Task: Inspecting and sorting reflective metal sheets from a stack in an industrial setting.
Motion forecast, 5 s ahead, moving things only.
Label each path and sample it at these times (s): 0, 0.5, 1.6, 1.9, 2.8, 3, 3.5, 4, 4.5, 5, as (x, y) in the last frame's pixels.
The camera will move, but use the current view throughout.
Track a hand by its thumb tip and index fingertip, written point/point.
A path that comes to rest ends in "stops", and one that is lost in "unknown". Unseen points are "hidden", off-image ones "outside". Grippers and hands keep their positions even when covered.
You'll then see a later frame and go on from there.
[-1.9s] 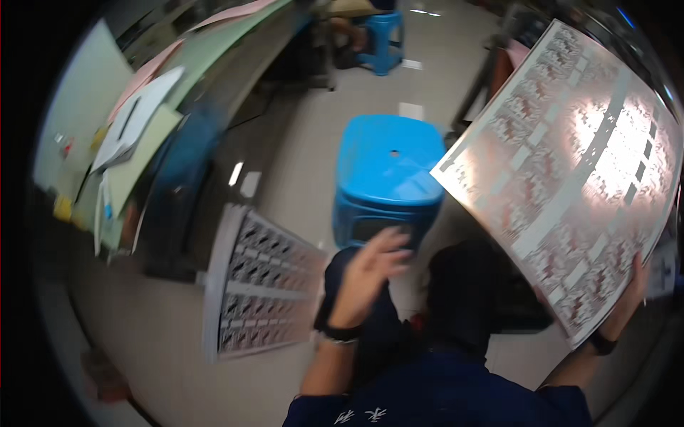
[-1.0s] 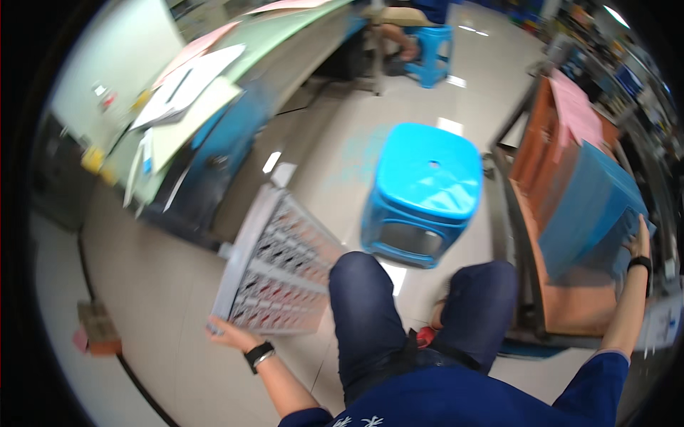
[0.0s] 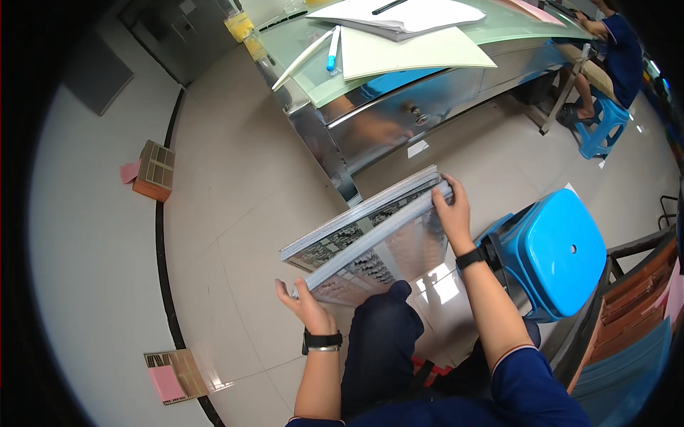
stack of copper circuit sheets: (376, 251) (398, 280) (405, 264) (481, 260) (575, 231) (559, 243) (548, 268) (568, 249) stops
stack of copper circuit sheets: (353, 222) (353, 222) (353, 222) (353, 222) (353, 222) (353, 222) (353, 222) (353, 222) (366, 241) (388, 264)
left hand: (297, 280)/(280, 280) (330, 318)/(300, 300) (302, 293)/(307, 281) (290, 247)/(292, 243) (555, 144)/(540, 158) (543, 159)/(527, 171) (491, 218)/(473, 199) (283, 329)/(282, 328) (312, 280)/(296, 273) (309, 297)/(313, 293)
right hand: (437, 191)/(445, 176) (504, 224)/(467, 216) (480, 233)/(476, 231) (572, 227)/(557, 233) (637, 220)/(626, 226) (623, 226)/(611, 238) (623, 253)/(623, 253) (497, 228)/(488, 215) (449, 192)/(436, 192) (463, 236)/(455, 227)

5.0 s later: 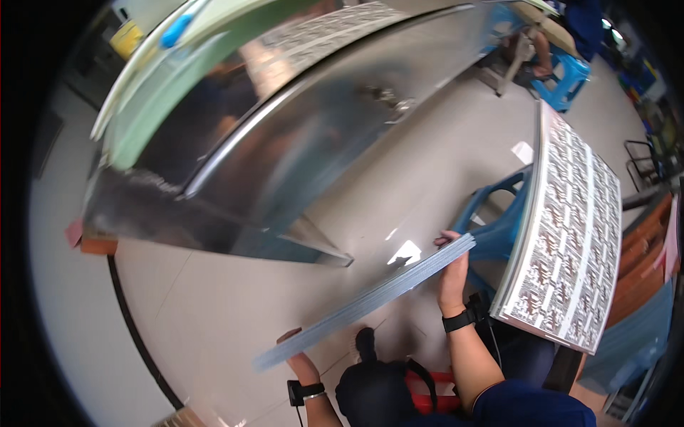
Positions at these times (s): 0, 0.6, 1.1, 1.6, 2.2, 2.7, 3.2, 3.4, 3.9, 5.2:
stack of copper circuit sheets: (369, 301) (352, 319) (562, 371) (657, 205) (575, 226) (557, 239) (557, 244) (561, 249) stops
copper circuit sheet with blue back: hidden hidden hidden hidden hidden hidden hidden (589, 254) (611, 275) (620, 283)
left hand: (286, 346)/(288, 338) (249, 359)/(251, 337) (144, 403)/(157, 359) (605, 100)/(553, 142) (548, 133)/(533, 150) (527, 267)/(500, 232) (509, 272)/(493, 245) (517, 281)/(506, 261) (532, 337)/(528, 297) (512, 323)/(515, 283)
right hand: (458, 252)/(441, 236) (425, 294)/(430, 286) (635, 304)/(618, 286) unknown

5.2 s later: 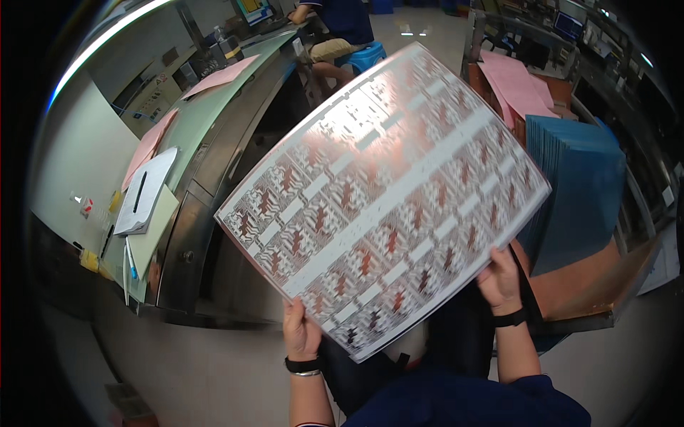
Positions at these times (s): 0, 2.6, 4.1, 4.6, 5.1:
copper circuit sheet with blue back: (390, 208) (592, 212) (574, 188) stops
copper circuit sheet with blue back: hidden (386, 215) (378, 212) (396, 198) (402, 172)
left hand: (299, 299)/(294, 278) (419, 361)/(418, 362) (302, 255)/(301, 241) (295, 256)/(296, 239) (316, 246)/(319, 228)
right hand: (490, 252)/(484, 229) (547, 251)/(570, 243) (440, 237)/(440, 215) (484, 203)/(473, 197) (463, 233)/(462, 212)

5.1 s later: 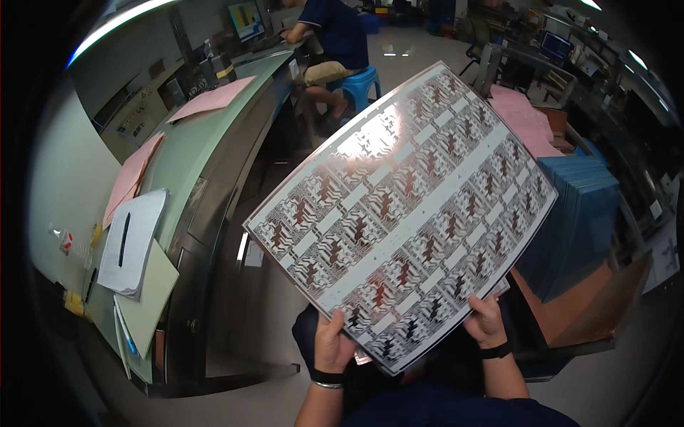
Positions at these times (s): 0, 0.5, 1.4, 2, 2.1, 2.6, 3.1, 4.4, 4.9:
copper circuit sheet with blue back: (411, 219) (404, 237) (433, 217) (427, 231) (414, 227) (436, 220) (650, 289) (592, 234) (592, 234)
copper circuit sheet with blue back: hidden hidden hidden hidden hidden hidden (394, 265) (389, 259) (403, 230)
left hand: (337, 311)/(335, 288) (282, 313)/(277, 293) (260, 312)/(278, 283) (302, 307)/(292, 284) (315, 312)/(304, 289) (313, 290)/(311, 263) (323, 310)/(319, 288) (331, 308)/(319, 287) (321, 321)/(312, 295)
right hand: (483, 287)/(480, 266) (523, 295)/(522, 268) (531, 258)/(521, 238) (526, 264)/(519, 247) (528, 273)/(521, 257) (548, 268)/(535, 260) (608, 320)/(608, 312) (489, 285)/(492, 267) (510, 276)/(503, 263)

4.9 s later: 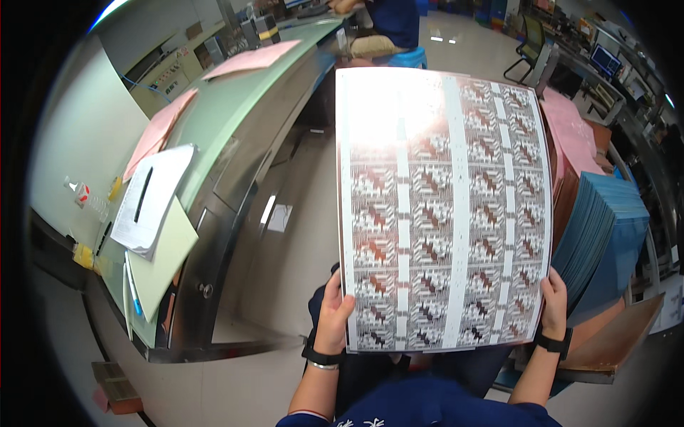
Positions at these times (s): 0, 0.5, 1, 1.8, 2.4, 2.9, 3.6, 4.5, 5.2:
copper circuit sheet with blue back: (447, 213) (446, 200) (452, 201) (458, 199) (472, 189) (478, 221) (478, 222) (657, 232) (617, 328)
left hand: (354, 297)/(346, 268) (348, 298)/(337, 269) (343, 295)/(332, 268) (329, 283)/(324, 255) (342, 289)/(335, 264) (301, 279)/(301, 262) (296, 281)/(294, 264) (278, 247)/(269, 222) (292, 271)/(289, 252)
right hand: (541, 277)/(536, 264) (546, 286)/(536, 274) (546, 284)/(533, 273) (538, 291)/(524, 274) (536, 264)/(526, 248) (579, 273)/(567, 255) (572, 280)/(560, 263) (625, 324)/(620, 312) (586, 339)/(595, 342)

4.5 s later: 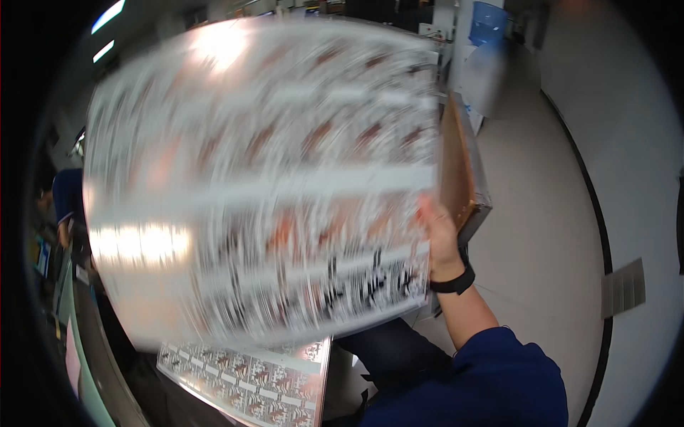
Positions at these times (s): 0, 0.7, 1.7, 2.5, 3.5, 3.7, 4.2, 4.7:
copper circuit sheet with blue back: (267, 187) (422, 215) (314, 216) stops
copper circuit sheet with blue back: (251, 379) (251, 379) (251, 379) (240, 391) (220, 361) (237, 349) (223, 394) (239, 397)
right hand: (424, 206)/(404, 209) (431, 224)/(442, 212) (371, 227)/(374, 206) (330, 303)/(319, 284) (319, 276)/(309, 279) (308, 275)/(292, 273) (341, 245)/(325, 247) (354, 239)/(341, 239)

